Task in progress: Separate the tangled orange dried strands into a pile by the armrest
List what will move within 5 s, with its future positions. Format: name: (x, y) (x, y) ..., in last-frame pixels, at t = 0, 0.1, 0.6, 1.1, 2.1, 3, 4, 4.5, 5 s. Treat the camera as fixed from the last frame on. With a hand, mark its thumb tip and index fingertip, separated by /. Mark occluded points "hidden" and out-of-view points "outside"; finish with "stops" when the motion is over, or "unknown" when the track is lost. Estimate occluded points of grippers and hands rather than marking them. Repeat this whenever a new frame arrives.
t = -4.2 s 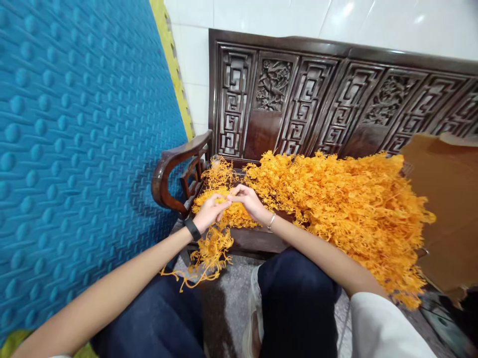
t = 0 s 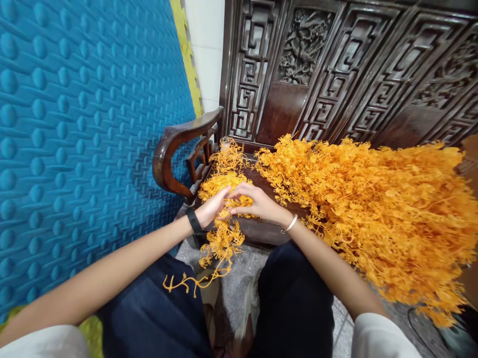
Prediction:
tangled orange dried branch: (223, 239) (224, 238) (226, 236) (227, 235) (230, 236) (228, 228) (230, 227) (232, 238) (238, 232)
left hand: (232, 185)/(238, 199) (235, 187)/(241, 204) (243, 195)/(241, 198) (244, 203)/(240, 211) (233, 180)/(244, 196) (241, 190)/(235, 194) (243, 192)/(236, 193) (253, 206)/(246, 208) (247, 198)/(246, 205)
right hand: (232, 212)/(230, 203) (230, 209)/(232, 207) (243, 185)/(246, 186) (250, 177)/(251, 178) (262, 172)/(261, 176) (237, 199)/(237, 197) (244, 186)/(246, 186) (262, 170)/(266, 172) (251, 185)/(253, 184)

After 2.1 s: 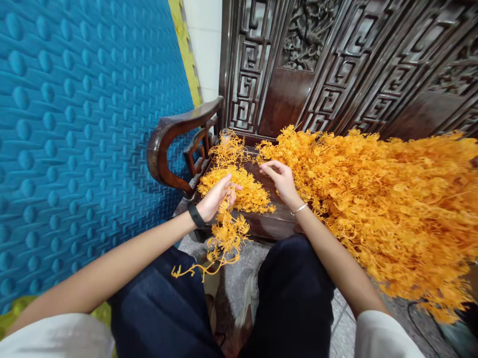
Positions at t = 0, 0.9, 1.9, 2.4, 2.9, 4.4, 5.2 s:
tangled orange dried branch: (228, 231) (226, 223) (228, 222) (230, 233) (235, 228) (211, 224) (216, 241)
left hand: (232, 174)/(243, 191) (240, 185)/(234, 188) (242, 187)/(234, 188) (252, 202)/(245, 203) (245, 193)/(245, 200) (228, 187)/(221, 192) (232, 190)/(230, 209)
right hand: (262, 166)/(261, 170) (236, 194)/(236, 191) (244, 181)/(246, 180) (263, 164)/(266, 166) (251, 179)/(253, 178) (214, 213)/(220, 197) (229, 199)/(230, 197)

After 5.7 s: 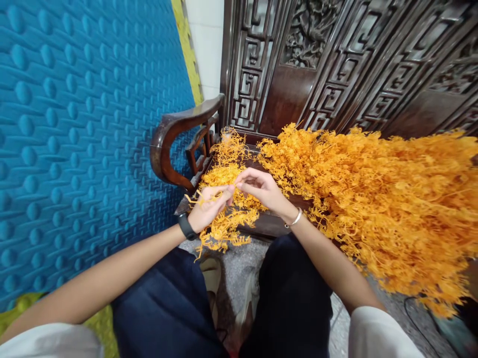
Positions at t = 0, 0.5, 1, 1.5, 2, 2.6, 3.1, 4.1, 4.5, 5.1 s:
tangled orange dried branch: (223, 223) (224, 220) (208, 210) (205, 210) (201, 206) (203, 212) (212, 214) (213, 199) (231, 183) (225, 191)
left hand: (235, 187)/(229, 207) (233, 185)/(227, 203) (209, 167)/(207, 192) (210, 165)/(210, 188) (194, 158)/(199, 180) (195, 161)/(202, 185) (206, 166)/(210, 187) (250, 239)/(260, 231) (221, 200)/(205, 150) (177, 150)/(180, 158)
right hand: (238, 187)/(237, 187) (236, 189)/(233, 188) (272, 163)/(273, 159) (256, 173)/(254, 174) (256, 174)/(252, 171) (222, 215)/(220, 217) (231, 183)/(219, 201) (217, 194)/(215, 187) (238, 181)/(241, 166) (235, 193)/(238, 172)

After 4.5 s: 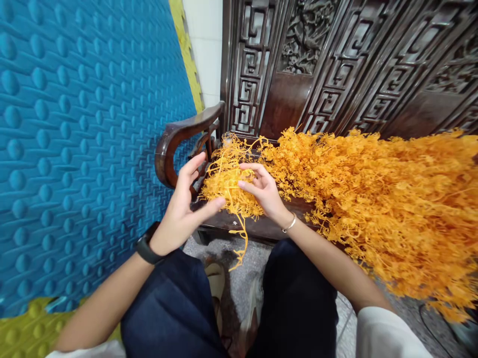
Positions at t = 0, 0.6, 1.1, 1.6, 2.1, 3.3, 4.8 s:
tangled orange dried branch: (233, 187) (227, 195) (244, 169) (274, 160) (237, 190) (215, 175) (221, 244)
left hand: (223, 204)/(207, 156) (181, 157)/(184, 164) (186, 161)/(188, 169) (228, 212)/(230, 208) (212, 171)/(238, 187) (216, 176)/(200, 163) (238, 230)/(237, 212)
right hand: (239, 185)/(242, 170) (237, 197)/(239, 176) (258, 174)/(267, 158) (280, 163)/(291, 145) (243, 213)/(241, 206) (237, 209)/(234, 192) (231, 206)/(225, 218)

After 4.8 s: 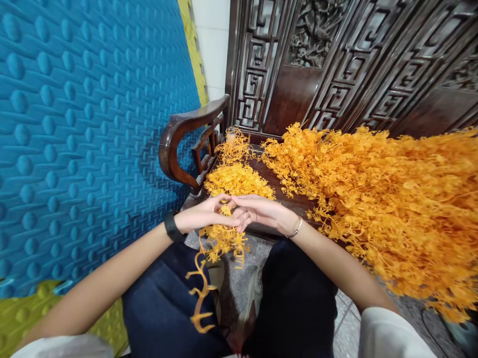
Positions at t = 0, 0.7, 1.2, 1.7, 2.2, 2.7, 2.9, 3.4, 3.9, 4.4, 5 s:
tangled orange dried branch: (223, 237) (219, 230) (225, 230) (231, 248) (226, 249) (222, 231) (223, 232) (224, 238) (226, 237) (227, 236) (227, 245)
left hand: (240, 223)/(239, 205) (230, 209)/(228, 213) (239, 196)/(233, 204) (246, 217)/(238, 230) (240, 228)/(240, 241) (233, 208)/(232, 209) (228, 197)/(231, 205) (239, 209)/(240, 227) (237, 204)/(232, 222) (238, 198)/(231, 215) (238, 210)/(242, 229)
right hand: (233, 199)/(227, 211) (231, 197)/(237, 197) (238, 181)/(245, 184) (271, 149)/(276, 154) (251, 174)/(253, 172) (238, 215)/(236, 201) (233, 212)/(233, 207) (239, 205)/(245, 202) (239, 196)/(243, 195) (234, 191)/(239, 192) (253, 174)/(257, 171)

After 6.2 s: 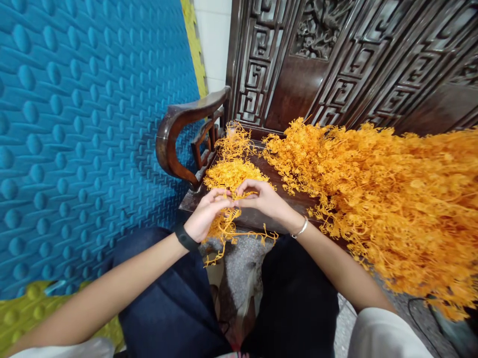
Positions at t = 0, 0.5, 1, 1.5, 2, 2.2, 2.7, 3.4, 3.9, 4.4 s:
tangled orange dried branch: (224, 226) (224, 233) (230, 228) (238, 242) (238, 233) (236, 235) (230, 232) (225, 236) stops
left hand: (235, 202)/(231, 193) (240, 195)/(242, 199) (235, 203)/(235, 212) (246, 218)/(243, 228) (250, 210)/(249, 222) (250, 214)/(248, 224) (239, 215)/(243, 213) (243, 218)/(240, 227) (237, 211)/(234, 224) (233, 204)/(229, 216)
right hand: (232, 205)/(238, 197) (238, 190)/(243, 188) (234, 191)/(239, 190) (266, 156)/(269, 159) (255, 168)/(258, 168) (259, 170)/(260, 171) (258, 169)/(256, 171) (232, 198)/(234, 202) (227, 187)/(232, 194) (227, 180)/(229, 189)

